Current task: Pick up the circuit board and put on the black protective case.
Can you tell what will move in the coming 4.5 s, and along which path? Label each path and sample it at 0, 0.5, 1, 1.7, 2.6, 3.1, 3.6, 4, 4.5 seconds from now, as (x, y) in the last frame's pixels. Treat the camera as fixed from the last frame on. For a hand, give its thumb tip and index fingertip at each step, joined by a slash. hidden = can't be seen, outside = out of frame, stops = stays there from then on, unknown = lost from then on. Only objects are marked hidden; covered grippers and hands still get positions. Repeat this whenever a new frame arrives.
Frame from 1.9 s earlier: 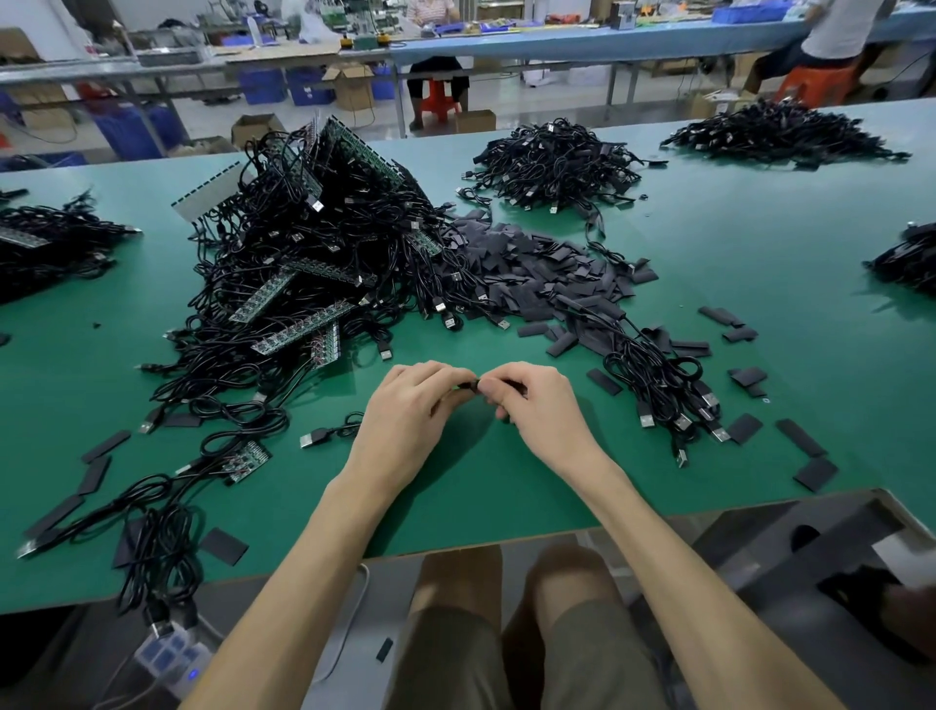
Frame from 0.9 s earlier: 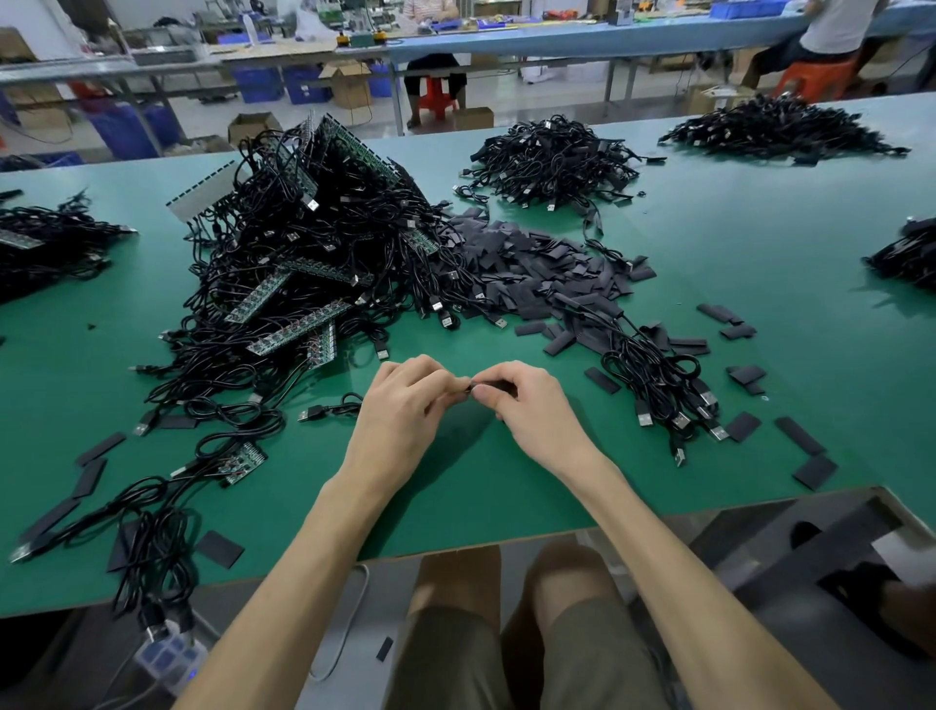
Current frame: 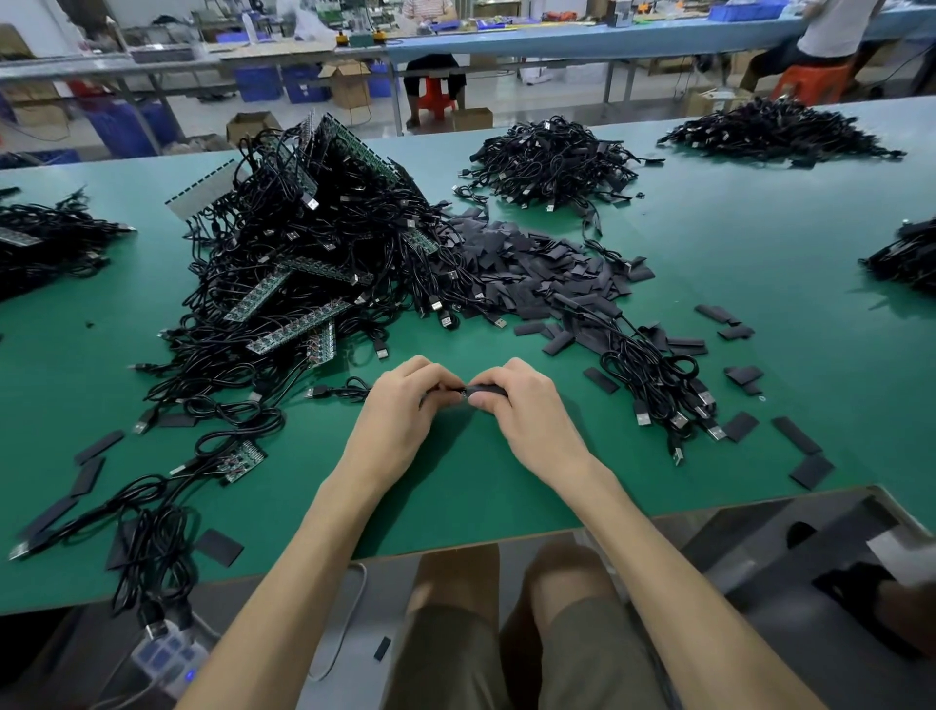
black USB cable with small circuit board: (355, 389) (357, 386) (361, 384) (363, 386) (358, 380) (358, 381) (359, 381) (364, 384) (446, 360)
black protective sleeve: (487, 389) (487, 389) (498, 386) (495, 388) (473, 374) (472, 380) (473, 377) (491, 368) (524, 329)
left hand: (453, 393)/(458, 390) (450, 387)/(459, 389) (460, 378)/(463, 374) (459, 385)/(464, 378) (444, 379)/(444, 371) (442, 384)/(446, 376) (441, 384)/(449, 375) (461, 383)/(454, 372) (444, 364)/(443, 365)
right hand: (475, 391)/(472, 387) (474, 388)/(472, 390) (477, 383)/(472, 387) (476, 388)/(470, 387) (491, 374)/(487, 364) (493, 378)/(485, 371) (495, 373)/(486, 371) (511, 356)/(509, 376) (552, 335)/(524, 356)

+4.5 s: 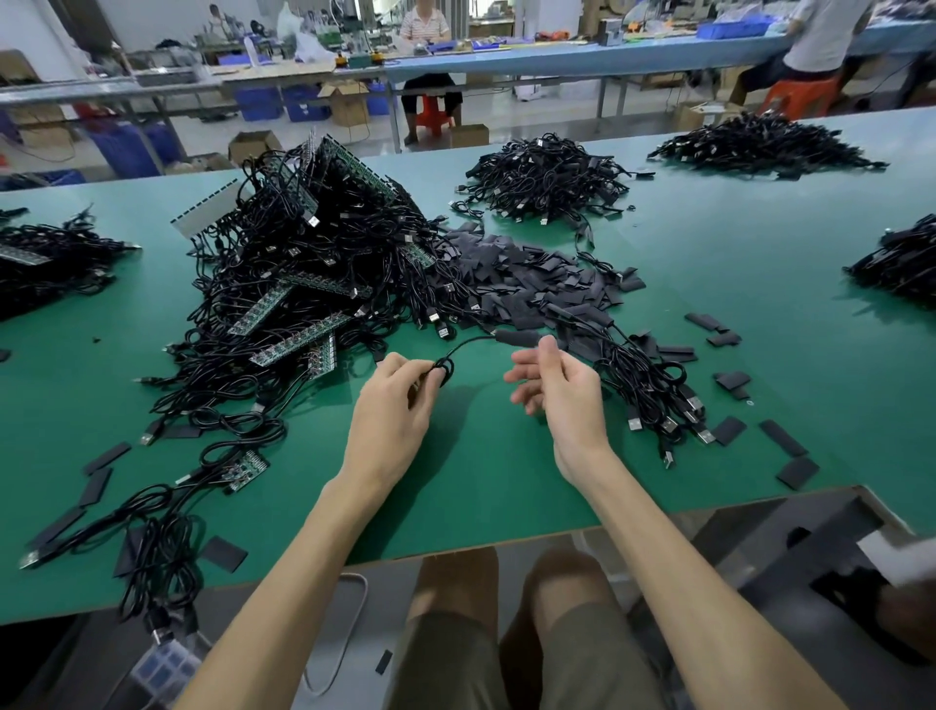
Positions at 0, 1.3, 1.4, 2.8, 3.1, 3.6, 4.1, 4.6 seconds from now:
circuit board strip with attached cables: (322, 357) (330, 352) (331, 354) (394, 358) (388, 309) (473, 360) (470, 376) (436, 384)
left hand: (440, 373)/(439, 375) (340, 368)/(303, 357) (338, 372)/(304, 364) (387, 371)/(393, 384) (371, 329)/(377, 317) (462, 384)/(467, 355) (431, 406)/(459, 376) (410, 376)/(412, 374)
right hand: (543, 344)/(517, 364) (482, 395)/(479, 391) (482, 395)/(479, 391) (480, 382)/(472, 380) (471, 381)/(468, 371) (499, 357)/(495, 337) (500, 357)/(494, 388) (488, 378)/(491, 381)

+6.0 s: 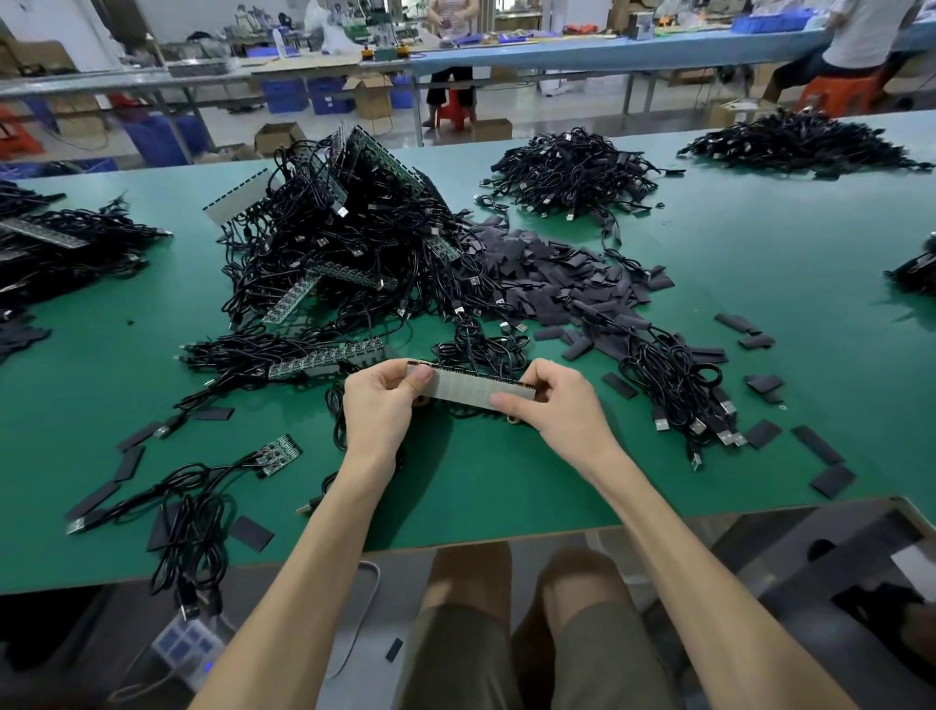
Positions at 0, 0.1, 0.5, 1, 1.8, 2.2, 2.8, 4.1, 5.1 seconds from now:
circuit board strip with attached cables: (471, 388) (471, 388) (471, 386) (471, 385) (349, 381) stops
black USB cable with small circuit board: hidden hidden hidden (337, 430) (467, 479) (472, 491) (460, 487) stops
left hand: (427, 367)/(433, 371) (428, 367)/(434, 369) (426, 365)/(434, 365) (427, 360)/(435, 360) (525, 353)/(535, 373) (501, 371)/(516, 379) (466, 363)/(484, 378) (494, 384)/(501, 386) (479, 371)/(497, 389)
right hand: (488, 399)/(527, 403) (486, 399)/(527, 404) (487, 398)/(526, 403) (485, 397)/(527, 405) (501, 412)/(485, 408) (548, 379)/(531, 348) (531, 376)/(541, 350) (522, 390)/(512, 363) (516, 384)/(516, 374)

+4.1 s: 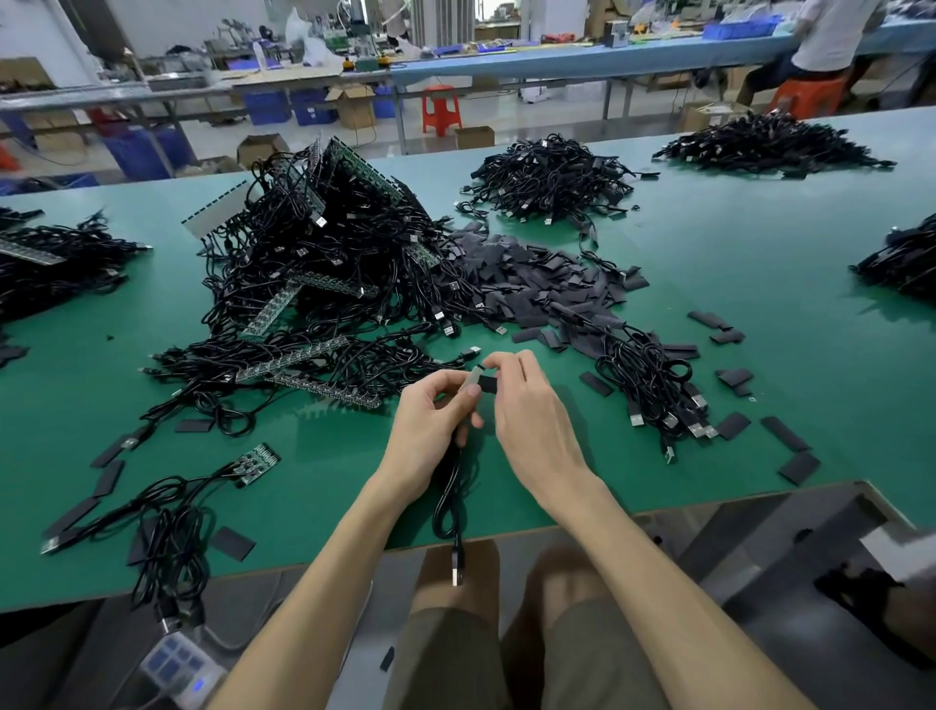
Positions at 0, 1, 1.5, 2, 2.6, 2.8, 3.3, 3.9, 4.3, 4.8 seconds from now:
black USB cable with small circuit board: (449, 490) (446, 495) (443, 500) (441, 506) (442, 508) (442, 506) (450, 488) stops
left hand: (473, 386)/(480, 389) (458, 374)/(477, 391) (459, 381)/(467, 414) (457, 387)/(478, 406) (460, 389)/(478, 413) (464, 386)/(471, 418) (476, 394)/(466, 389) (475, 391)/(472, 386) (471, 392)/(474, 388) (479, 392)/(481, 388)
right hand: (501, 391)/(491, 365) (495, 386)/(495, 376) (505, 395)/(491, 376) (504, 398)/(488, 379) (520, 411)/(482, 391) (516, 411)/(474, 385) (534, 406)/(493, 375) (502, 395)/(480, 385) (487, 386)/(477, 386) (487, 377)/(495, 372)

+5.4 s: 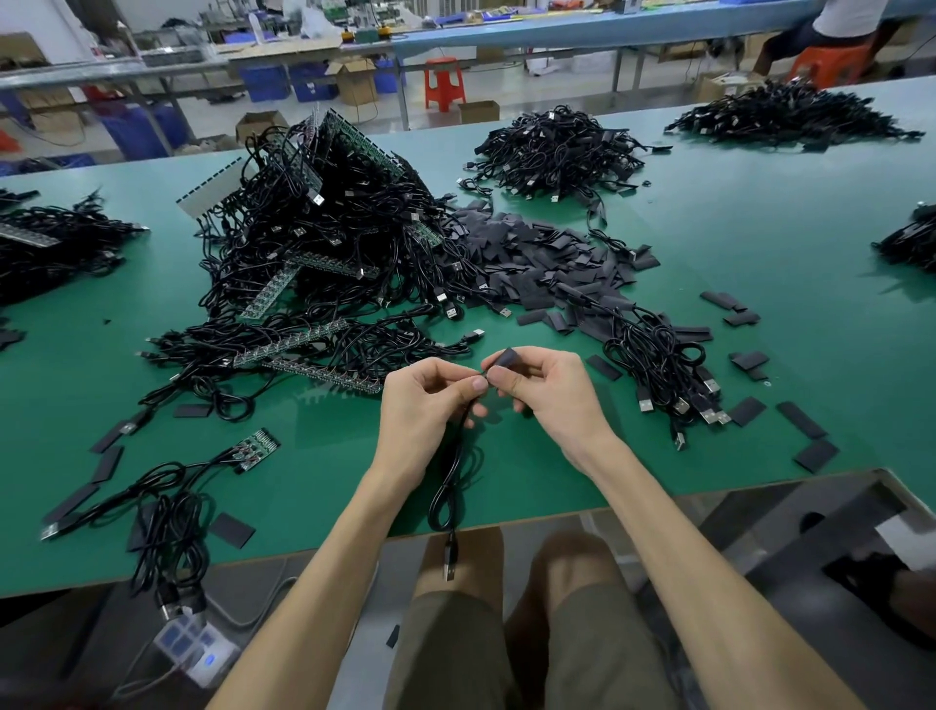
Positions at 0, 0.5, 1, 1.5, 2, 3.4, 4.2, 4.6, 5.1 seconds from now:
black USB cable with small circuit board: (449, 480) (459, 476) (456, 482) (455, 484) (454, 476) (454, 475) (456, 473) (461, 476) (531, 410)
black protective sleeve: (505, 362) (516, 355) (509, 356) (509, 360) (509, 363) (506, 364) (505, 362) (512, 368) (523, 310)
left hand: (484, 381)/(478, 384) (488, 387)/(488, 380) (477, 378)/(482, 375) (482, 379)/(486, 375) (481, 387)/(476, 392) (489, 388)/(482, 393) (487, 391)/(476, 396) (500, 387)/(490, 402) (526, 355)/(533, 380)
right hand: (489, 373)/(486, 367) (505, 352)/(503, 367) (495, 359)/(490, 370) (495, 367)/(490, 375) (490, 373)/(488, 377) (489, 376)/(493, 363) (494, 370)/(489, 369) (523, 349)/(501, 365) (527, 345)/(508, 378)

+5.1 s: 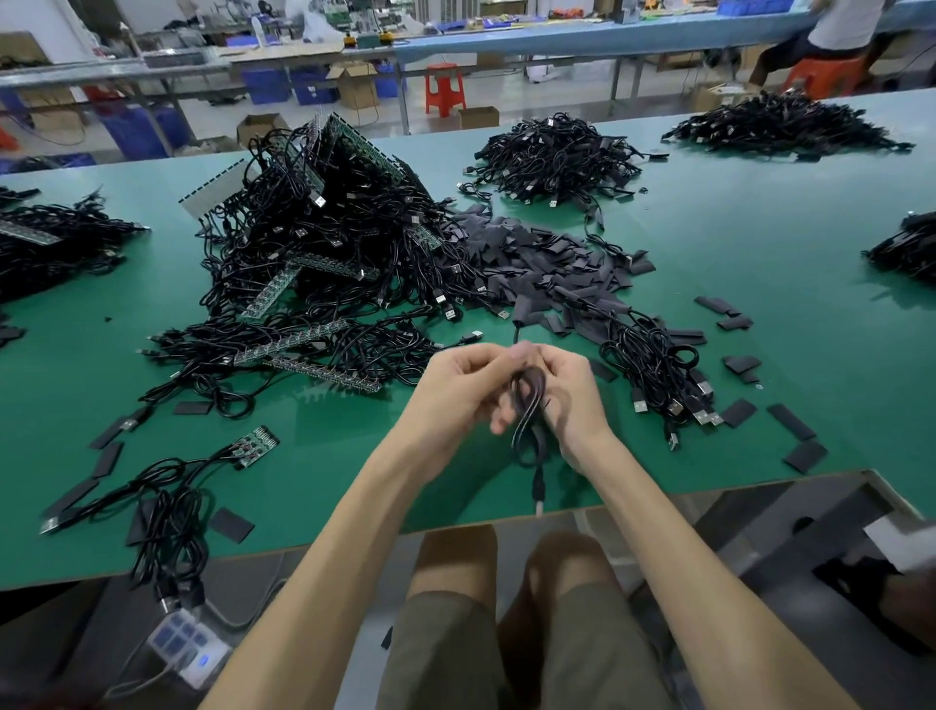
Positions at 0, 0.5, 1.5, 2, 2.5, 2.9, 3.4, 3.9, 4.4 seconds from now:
circuit board strip with attached cables: (326, 373) (326, 373) (429, 384) (436, 388) (443, 384) (322, 404) (291, 416) stops
black USB cable with small circuit board: hidden hidden hidden hidden (484, 351) (536, 345) (505, 396) (482, 380) (470, 377)
left hand: (523, 355)/(530, 380) (544, 312)/(556, 300) (463, 384)/(457, 377) (468, 386)/(463, 378) (462, 380)/(454, 380) (390, 389)/(398, 381) (468, 392)/(473, 373) (512, 374)/(507, 368) (498, 370)/(498, 380)
right hand: (524, 346)/(505, 379) (513, 359)/(502, 380) (479, 386)/(474, 369) (475, 391)/(479, 393) (490, 369)/(501, 380) (605, 334)/(599, 344) (553, 338)/(548, 341) (507, 364)/(506, 357) (531, 353)/(541, 328)

